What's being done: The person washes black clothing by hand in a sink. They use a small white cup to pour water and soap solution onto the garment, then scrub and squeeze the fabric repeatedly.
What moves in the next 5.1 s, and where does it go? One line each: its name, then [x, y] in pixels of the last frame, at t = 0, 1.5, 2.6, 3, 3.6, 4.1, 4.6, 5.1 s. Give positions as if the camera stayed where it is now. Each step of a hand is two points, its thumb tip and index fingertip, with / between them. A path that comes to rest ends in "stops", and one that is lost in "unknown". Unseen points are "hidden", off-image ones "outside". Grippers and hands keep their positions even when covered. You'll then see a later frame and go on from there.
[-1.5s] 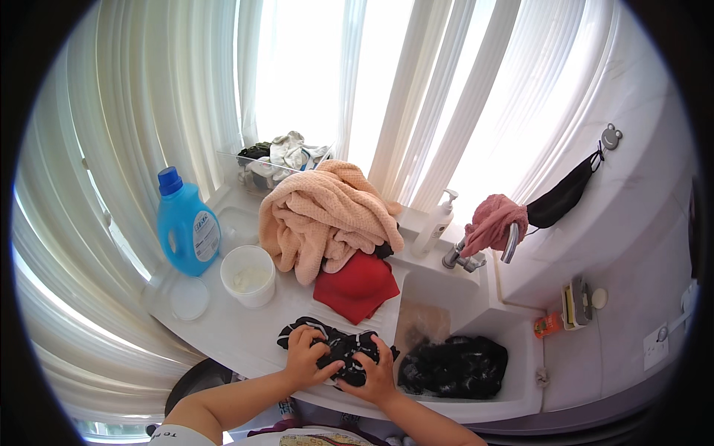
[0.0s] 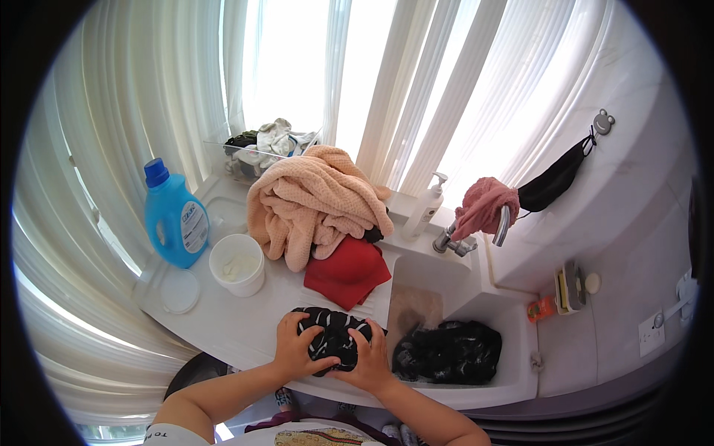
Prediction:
black and white patterned garment: [332, 337] [333, 337] [336, 342] [339, 321] [339, 335] [337, 330] [334, 325] [333, 323]
left hand: [337, 357]/[321, 330] [332, 363]/[320, 356] [340, 365]/[323, 352] [339, 330]/[327, 314] [336, 355]/[321, 342] [333, 348]/[320, 332] [331, 335]/[318, 318] [332, 320]/[318, 307]
right hand: [329, 365]/[353, 323] [338, 373]/[355, 364] [335, 374]/[347, 359] [334, 354]/[354, 306] [333, 366]/[346, 347] [334, 363]/[348, 338] [333, 345]/[352, 319] [334, 332]/[350, 309]

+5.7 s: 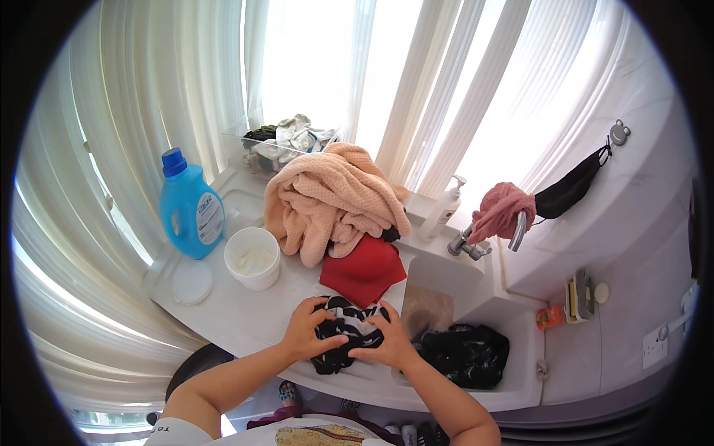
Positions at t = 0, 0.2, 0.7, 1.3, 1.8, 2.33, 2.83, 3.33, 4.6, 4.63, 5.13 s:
black and white patterned garment: [346, 331] [348, 337] [350, 341] [349, 335] [348, 331] [353, 324] [342, 332] [326, 331] [289, 274] [294, 272] [296, 265]
small white plastic tub: [253, 258] [253, 258] [253, 258] [253, 258] [253, 258] [253, 258] [253, 258] [254, 258] [229, 245] stops
left hand: [344, 340]/[332, 320] [351, 346]/[335, 338] [350, 359]/[328, 357] [354, 348]/[339, 331] [358, 363]/[344, 333] [357, 322]/[347, 312] [324, 298]/[324, 307] [266, 282]/[273, 293] [281, 290]/[268, 275] [284, 283]/[271, 266] [357, 317]/[347, 288]
right hand: [352, 352]/[367, 324] [348, 355]/[363, 343] [343, 372]/[362, 365] [344, 361]/[357, 334] [339, 366]/[352, 334] [342, 345]/[359, 313] [358, 324]/[369, 308] [344, 329]/[357, 313] [301, 287]/[320, 256] [304, 289]/[324, 257] [454, 360]/[468, 334]

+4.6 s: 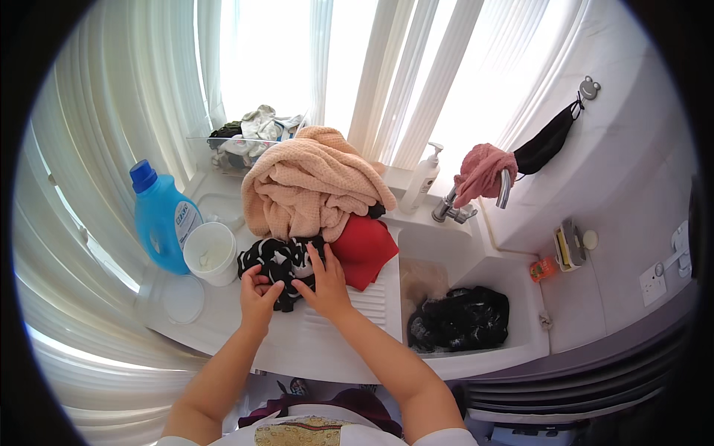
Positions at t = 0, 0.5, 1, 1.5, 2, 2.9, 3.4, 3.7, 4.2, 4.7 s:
plain black garment: [460, 320] [453, 319] [450, 311] [426, 307] [421, 309] [448, 277] [434, 311] [428, 312] [423, 301] [438, 296]
left hand: [274, 280]/[256, 266] [355, 299]/[340, 272] [427, 310]/[420, 282] [402, 302]/[405, 272] [402, 303]/[398, 282] [412, 290]/[391, 285] [423, 339]/[420, 294] [408, 329]/[410, 287] [408, 291]/[386, 279] [414, 270]/[409, 272]
right hand: [295, 282]/[309, 244] [455, 324]/[463, 295] [436, 304]/[432, 282] [408, 311]/[413, 280] [408, 306]/[411, 274] [480, 277]/[485, 263] [437, 333]/[433, 298] [413, 327]/[415, 291] [423, 307]/[426, 293] [461, 314]/[464, 285]

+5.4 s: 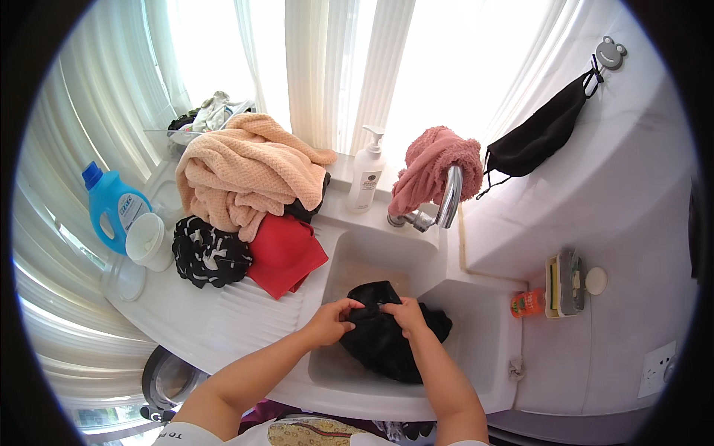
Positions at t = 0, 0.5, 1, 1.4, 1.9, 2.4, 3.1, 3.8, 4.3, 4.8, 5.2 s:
plain black garment: [385, 332] [293, 306] [311, 325] [301, 325] [297, 328] [280, 322] [320, 328] [320, 327] [327, 318] [333, 321] [325, 311]
red bra: [286, 253] [286, 253] [286, 253] [291, 244] [253, 258] [188, 211] [150, 209] stops
left hand: [352, 326]/[360, 309] [228, 290]/[237, 279] [262, 318]/[254, 293] [264, 307]/[258, 278] [264, 293]/[254, 265] [232, 231]/[208, 203] [288, 268]/[294, 244] [279, 302]/[276, 283] [275, 298]/[266, 282] [269, 305]/[269, 282] [276, 278]/[271, 267]
right hand: [379, 308]/[380, 306] [275, 324]/[289, 295] [260, 341]/[283, 288] [303, 253]/[335, 239] [312, 247]/[326, 246] [240, 218]/[255, 211] [255, 357]/[264, 305] [271, 318]/[294, 272] [263, 322]/[277, 286] [270, 334]/[279, 288] [274, 308]/[291, 272]

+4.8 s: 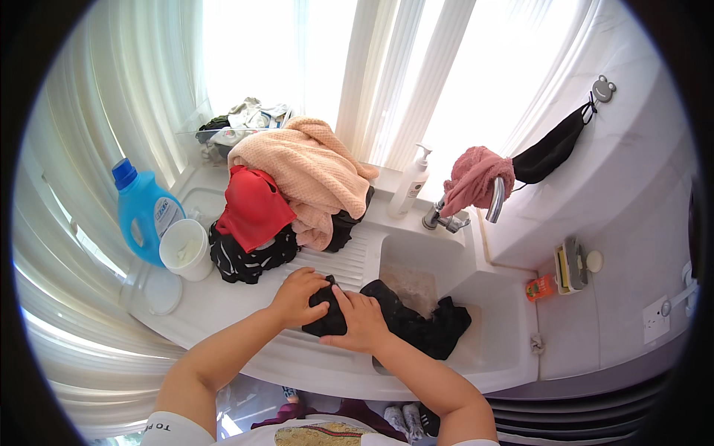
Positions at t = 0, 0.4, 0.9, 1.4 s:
plain black garment: [388, 316] [380, 307] stops
left hand: [325, 306]/[324, 285] [330, 280]/[322, 270] [328, 275]/[323, 264] [327, 273]/[320, 257]
right hand: [325, 335]/[334, 290] [329, 309]/[345, 274] [323, 304]/[339, 268] [318, 288]/[338, 256]

